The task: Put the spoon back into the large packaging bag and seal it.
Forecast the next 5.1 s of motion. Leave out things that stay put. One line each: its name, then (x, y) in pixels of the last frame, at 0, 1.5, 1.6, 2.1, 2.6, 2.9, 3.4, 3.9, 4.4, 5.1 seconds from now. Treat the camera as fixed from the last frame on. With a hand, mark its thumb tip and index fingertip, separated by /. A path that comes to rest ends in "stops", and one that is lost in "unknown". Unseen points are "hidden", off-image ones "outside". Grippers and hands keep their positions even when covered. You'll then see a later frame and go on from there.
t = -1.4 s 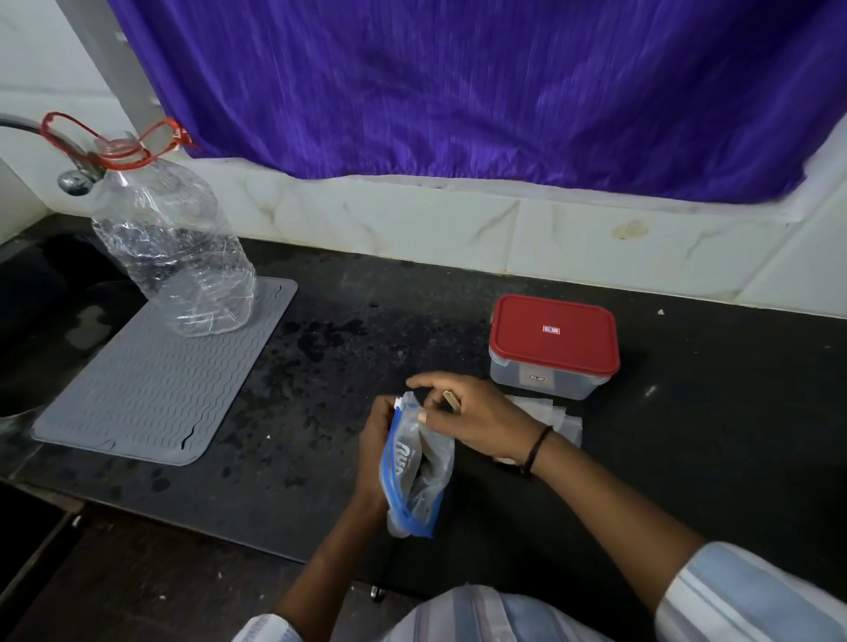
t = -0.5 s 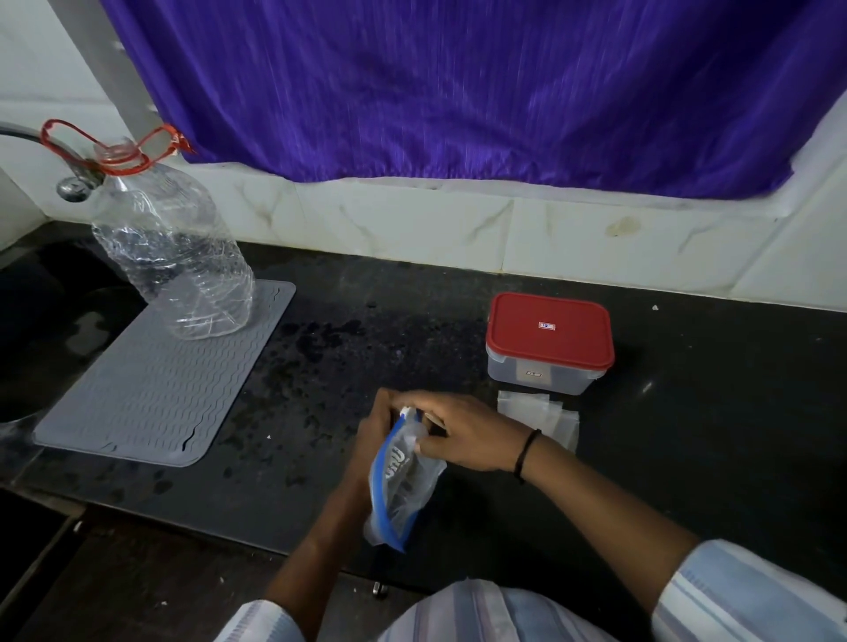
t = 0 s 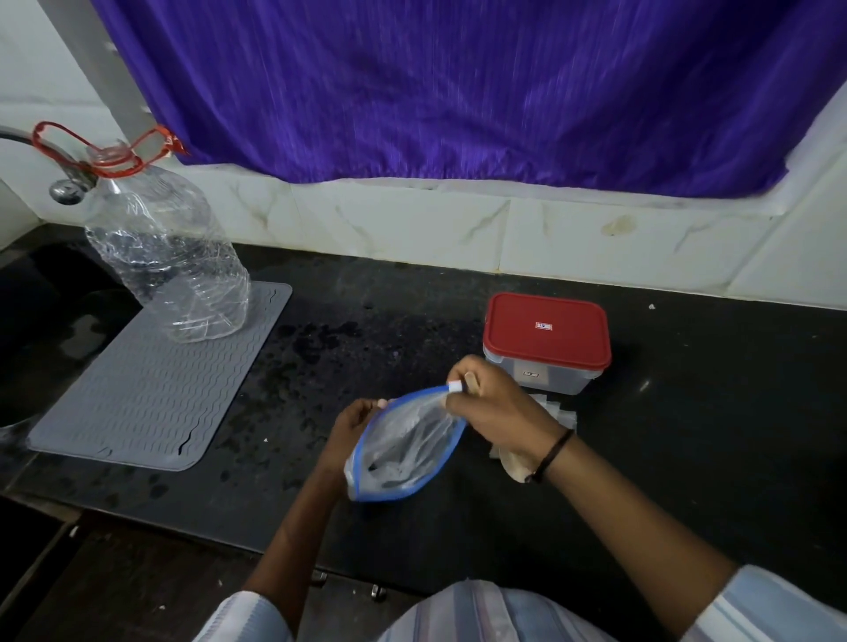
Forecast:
large clear zip bag with blue seal: (404, 446) (421, 408) (425, 418) (422, 431) (431, 420) (420, 408) (433, 408) (433, 425) (432, 416) (439, 436)
wooden spoon: (510, 457) (514, 440) (516, 441) (485, 378) hidden hidden hidden (534, 520) (548, 548) hidden
left hand: (384, 409)/(388, 420) (380, 379)/(398, 378) (381, 376)/(400, 375) (469, 390)/(445, 355) (422, 347)/(419, 363) (395, 332)/(405, 345) (400, 350)/(393, 355) (382, 405)/(384, 429) (377, 377)/(383, 390) (418, 353)/(429, 350)
right hand: (445, 400)/(446, 394) (460, 367)/(460, 367) (463, 366)/(474, 382) (451, 374)/(455, 383) (474, 370)/(472, 384) (484, 399)/(487, 409) (492, 400)/(499, 416) (479, 434)/(482, 442) (471, 468)/(464, 473) (432, 368)/(434, 318)

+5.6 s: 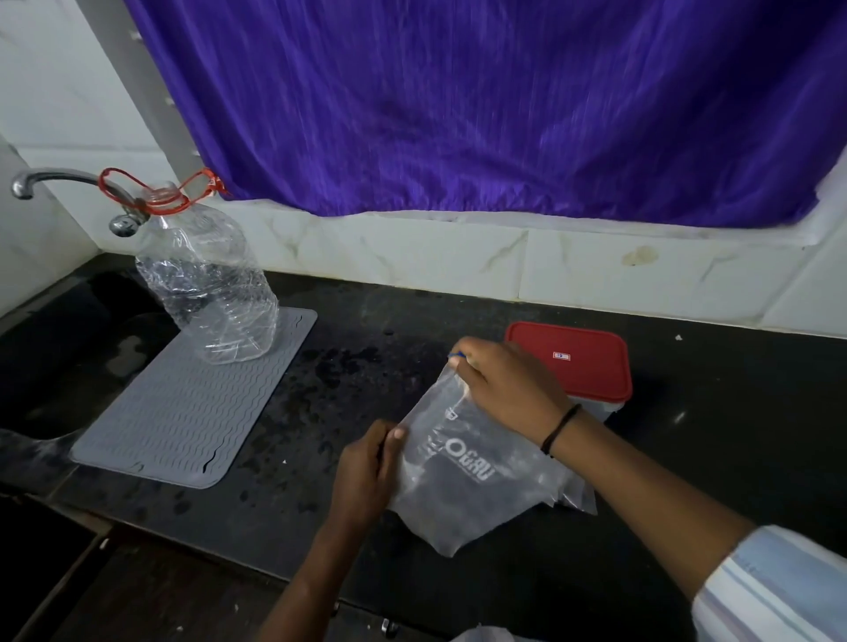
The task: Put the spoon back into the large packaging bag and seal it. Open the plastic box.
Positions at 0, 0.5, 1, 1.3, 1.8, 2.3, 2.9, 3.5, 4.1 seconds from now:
large clear zip bag with blue seal: (466, 466) (411, 456) (415, 458) (424, 458) (427, 458) (421, 472) (421, 431) (413, 446) (413, 446)
wooden spoon: hidden hidden (529, 539) (526, 531) (532, 545) (538, 548) (514, 490) (433, 463) (439, 455)
left hand: (401, 426)/(397, 453) (357, 451)/(353, 466) (362, 465)/(347, 463) (397, 455)/(398, 454) (431, 479)/(415, 448) (433, 402)/(434, 405) (427, 467)/(422, 452) (407, 444)/(413, 444) (501, 377)/(504, 378)
right hand: (452, 356)/(458, 367) (433, 404)/(442, 397) (429, 544)/(434, 505) (433, 522)/(431, 507) (430, 545)/(434, 491) (448, 529)/(436, 490) (422, 486)/(429, 464) (412, 525)/(424, 489) (552, 396)/(558, 380)

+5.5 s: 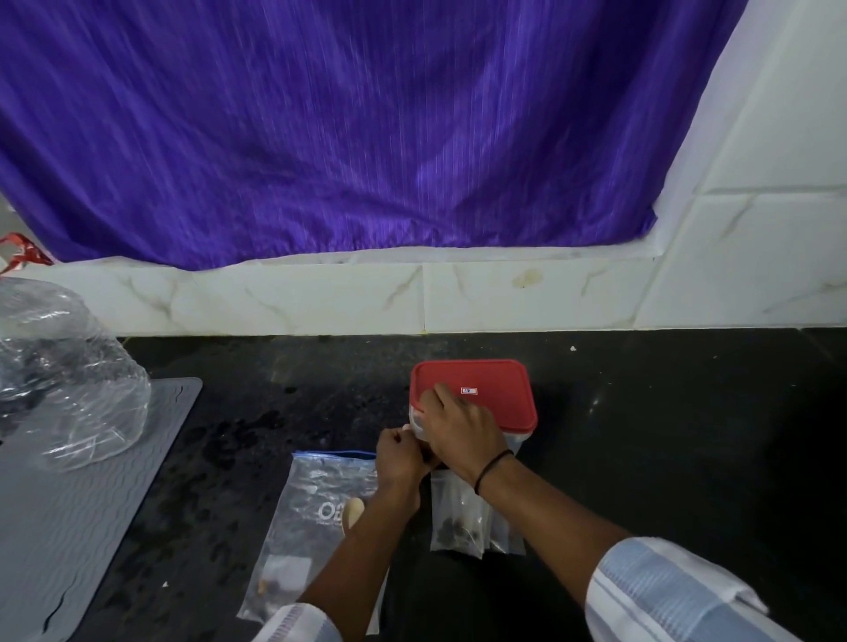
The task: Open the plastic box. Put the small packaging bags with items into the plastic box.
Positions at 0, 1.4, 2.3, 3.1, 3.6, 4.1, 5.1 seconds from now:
red box lid: (474, 393) (642, 452) stops
small clear bag with dark items: (457, 516) (457, 516) (453, 499) (444, 388) (459, 404) (463, 416) (446, 411)
small clear bag with orange items: (488, 509) (488, 509) (490, 512) (507, 381) (484, 406) (476, 421) (495, 410)
left hand: (410, 434)/(422, 439) (436, 482)/(436, 485) (427, 474)/(429, 483) (418, 366)/(417, 358) (443, 386)/(427, 358) (442, 404)/(440, 392) (454, 492)/(449, 501)
right hand: (426, 417)/(435, 415) (551, 472)/(549, 465) (502, 493)/(501, 493) (538, 361)/(526, 352) (486, 386)/(489, 374) (488, 387)/(489, 383) (501, 504)/(506, 497)

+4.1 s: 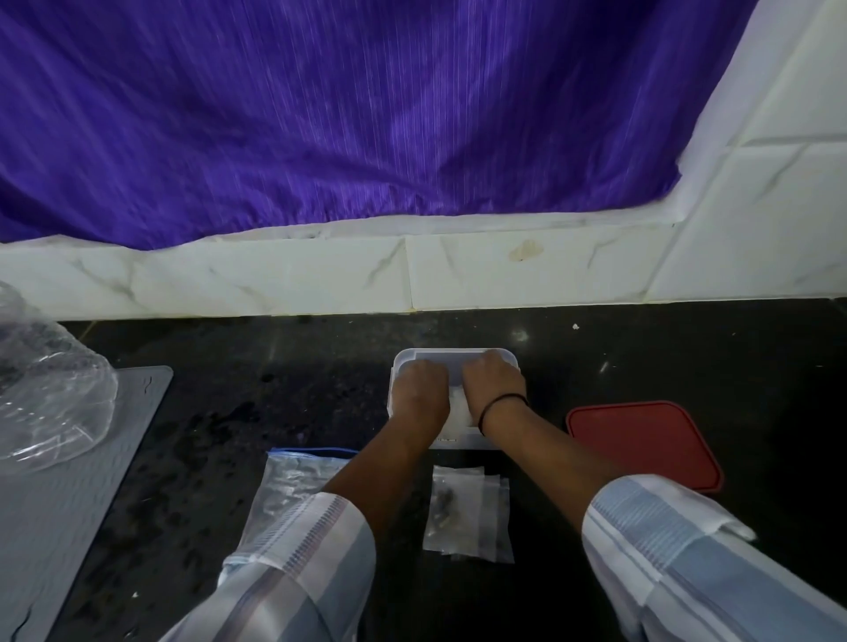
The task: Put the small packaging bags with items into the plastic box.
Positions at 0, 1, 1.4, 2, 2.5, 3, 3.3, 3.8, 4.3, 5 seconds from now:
small clear bag with dark items: (451, 408) (430, 409) (430, 409) (430, 409) hidden hidden hidden hidden hidden hidden
small clear bag with orange items: (466, 413) (483, 411) (483, 411) (483, 411) hidden hidden hidden hidden hidden hidden
small clear bag with items: (454, 511) (459, 508) (457, 510) (434, 477) (443, 389) (452, 404) (454, 407) (440, 403) (426, 399) (426, 399)
small clear bag with items: (490, 516) (490, 512) (486, 512) (492, 461) (474, 393) (467, 410) (470, 408) (475, 405) stops
small clear bag with dark items: (504, 523) (504, 523) (504, 523) (504, 523) (504, 523) (504, 523) (504, 523) (504, 523) (474, 523) (472, 471)
left hand: (428, 397)/(426, 382) (438, 497)/(433, 507) (448, 496)/(444, 496) (417, 451)/(413, 449) (419, 366)/(415, 357) (428, 372)/(419, 360) (431, 367)/(421, 350) (446, 373)/(452, 372) (454, 514)/(457, 493) (425, 462)/(422, 443)
right hand: (478, 378)/(480, 372) (488, 511)/(495, 502) (482, 520)/(490, 530) (512, 465)/(513, 435) (484, 396)/(476, 372) (475, 393)/(479, 385) (467, 384)/(473, 379) (468, 373)/(465, 371) (483, 510)/(501, 492) (505, 462)/(498, 465)

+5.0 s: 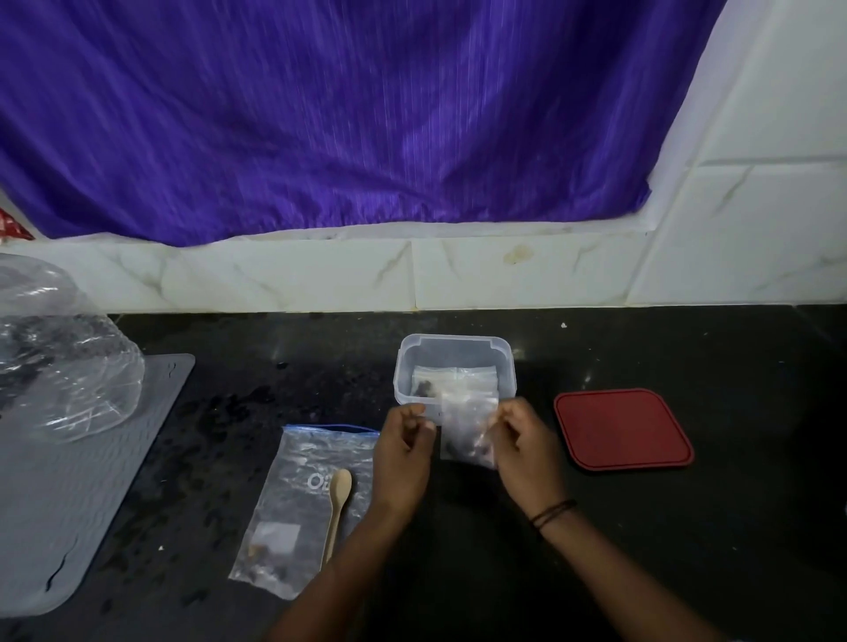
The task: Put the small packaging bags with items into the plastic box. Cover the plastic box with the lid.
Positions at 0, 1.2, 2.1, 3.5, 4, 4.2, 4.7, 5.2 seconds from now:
red box lid: (623, 429) (623, 429) (610, 428) (469, 347) (457, 362) (453, 366) stops
small clear bag with dark items: (468, 426) (438, 391) (464, 385) hidden hidden hidden hidden hidden
left hand: (427, 426)/(425, 410) (414, 396)/(408, 383) (587, 448)/(577, 433) (417, 325)/(416, 320) (403, 340)/(402, 341) (396, 344)/(401, 341) (396, 355)/(396, 345) (399, 355)/(397, 348)
right hand: (497, 424)/(491, 425) (450, 372)/(452, 369) (649, 424)/(675, 422) (524, 350)/(530, 340) (511, 366)/(509, 354) stops

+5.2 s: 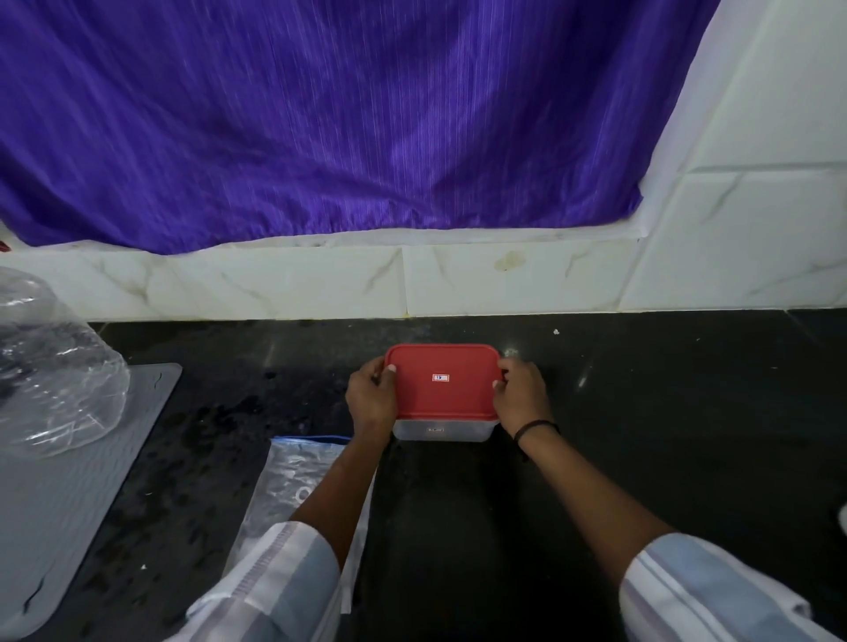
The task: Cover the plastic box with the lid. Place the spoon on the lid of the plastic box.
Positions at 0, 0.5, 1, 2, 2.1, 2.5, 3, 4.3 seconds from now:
large clear zip bag with blue seal: (286, 496) (286, 496) (286, 496) (286, 496) (286, 496) (286, 496) (298, 537) (261, 593)
wooden spoon: (324, 517) (324, 517) (326, 530) (449, 363) (450, 373) (443, 383) stops
left hand: (389, 365)/(387, 358) (320, 470)/(311, 465) (308, 520)/(309, 529) (335, 481)/(334, 498) (343, 467)/(345, 478) (356, 451)/(367, 438) (356, 455)/(363, 463) (350, 450)/(344, 462)
right hand: (499, 380)/(497, 366) (403, 468)/(405, 466) (324, 563)/(310, 537) (469, 371)/(455, 365) (469, 377)/(451, 375) (447, 383)/(438, 369) (373, 477)/(381, 463) (352, 460)/(355, 472)

